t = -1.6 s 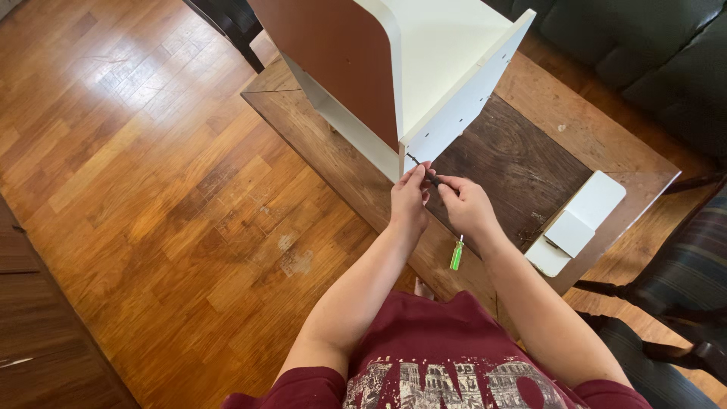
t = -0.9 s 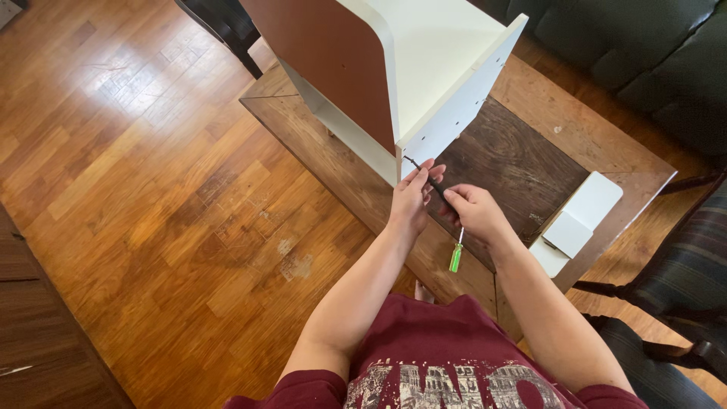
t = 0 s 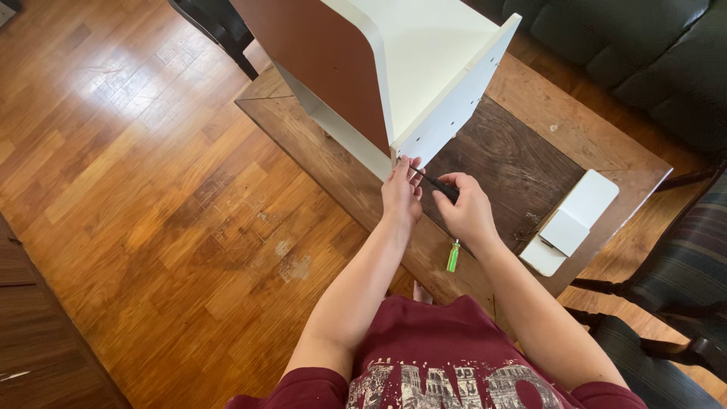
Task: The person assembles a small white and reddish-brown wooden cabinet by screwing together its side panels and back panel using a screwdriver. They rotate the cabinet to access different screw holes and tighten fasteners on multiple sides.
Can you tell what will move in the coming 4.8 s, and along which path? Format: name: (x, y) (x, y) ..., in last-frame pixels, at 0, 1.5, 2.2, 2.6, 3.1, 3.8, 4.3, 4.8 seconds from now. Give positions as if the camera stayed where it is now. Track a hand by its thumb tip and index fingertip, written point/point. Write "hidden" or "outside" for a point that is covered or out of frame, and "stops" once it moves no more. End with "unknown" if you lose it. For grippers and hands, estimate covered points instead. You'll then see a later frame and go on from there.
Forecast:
reddish-brown and white panel: (321, 57) (321, 57) (321, 57) (278, 46) (194, 146) (259, 179) (282, 212) (389, 272)
black-handled screwdriver: (437, 185) (511, 294) (484, 185) (390, 144) (348, 215) (347, 240) (410, 234) (487, 308)
small dark screw: (401, 160) (507, 245) hidden hidden hidden hidden hidden hidden
left hand: (405, 157)/(410, 161) (505, 246)/(500, 243) (395, 199)/(397, 202) (318, 108)/(342, 122) (248, 132)/(297, 116) (228, 203)/(241, 195) (249, 226)/(259, 220) (341, 263)/(347, 253)
right hand: (438, 193)/(446, 180) (505, 295)/(500, 293) (455, 181)/(465, 172) (361, 142)/(363, 136) (332, 208)/(325, 184) (347, 240)/(333, 219) (395, 234)/(403, 223) (477, 302)/(490, 288)

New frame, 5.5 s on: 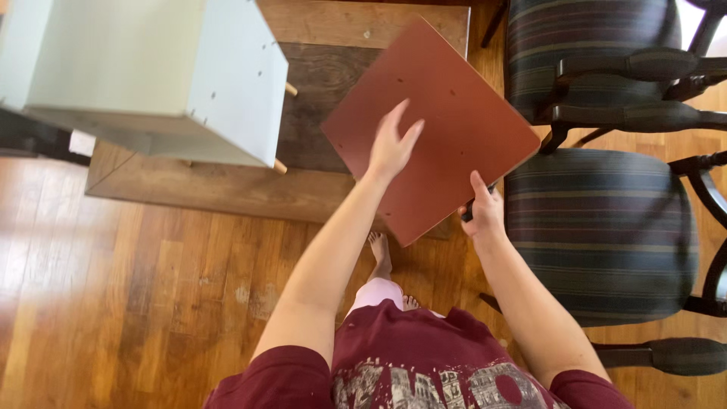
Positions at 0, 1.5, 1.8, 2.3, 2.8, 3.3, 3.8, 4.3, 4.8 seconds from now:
reddish-brown and white panel: (429, 128) (354, 6) (346, 18) (364, 20) (359, 19) (370, 27) (452, 59) (458, 66) (446, 64)
black-handled screwdriver: (475, 208) hidden (446, 117) (446, 126) (440, 132) (475, 115) (492, 90) (479, 89) (471, 89)
long white board with small square block: hidden (428, 119) (426, 114) (424, 120) (422, 123) (447, 101) (466, 82) (456, 82) (451, 85)
left hand: (421, 126)/(403, 101) (334, 91)/(336, 93) (330, 101)/(332, 107) (339, 100)/(339, 104) (338, 98)/(337, 102) (344, 99)/(346, 103) (418, 115)/(420, 115) (413, 128)/(409, 124) (415, 129)/(407, 122)
right hand: (475, 174)/(470, 177) (419, 126)/(447, 136) (418, 120)/(449, 123) (425, 123)/(441, 128) (423, 129)/(433, 130) (459, 112)/(462, 116) (478, 88)/(482, 92) (463, 89)/(470, 92) (455, 94)/(469, 91)

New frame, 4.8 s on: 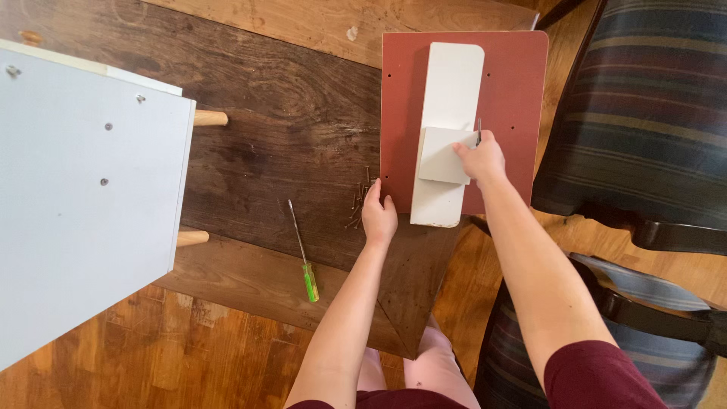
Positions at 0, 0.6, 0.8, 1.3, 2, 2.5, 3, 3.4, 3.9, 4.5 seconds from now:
white wooden cabinet: (85, 187) (85, 187) (85, 187) (85, 187) outside outside outside stops
black-handled screwdriver: (479, 140) (359, 235) (292, 298) (178, 350) (102, 325) (55, 374) (46, 378) (55, 369) (49, 385) (67, 378)
long white board with small square block: (448, 136) (416, 149) stops
left hand: (386, 196)/(377, 178) (345, 248)/(343, 230) (271, 303)/(280, 290) (109, 374)/(114, 359) outside outside (42, 377)/(59, 356) (37, 365)/(56, 344) (25, 372)/(39, 354) (30, 373)/(48, 357)
right hand: (454, 147)/(478, 136) (363, 240)/(358, 228) (305, 309)/(299, 299) (180, 357)/(176, 341) (109, 335)/(123, 324) (60, 383)/(78, 374) (51, 382)/(64, 381) (45, 387)/(60, 388) (31, 405)/(45, 401) (59, 373)/(57, 387)

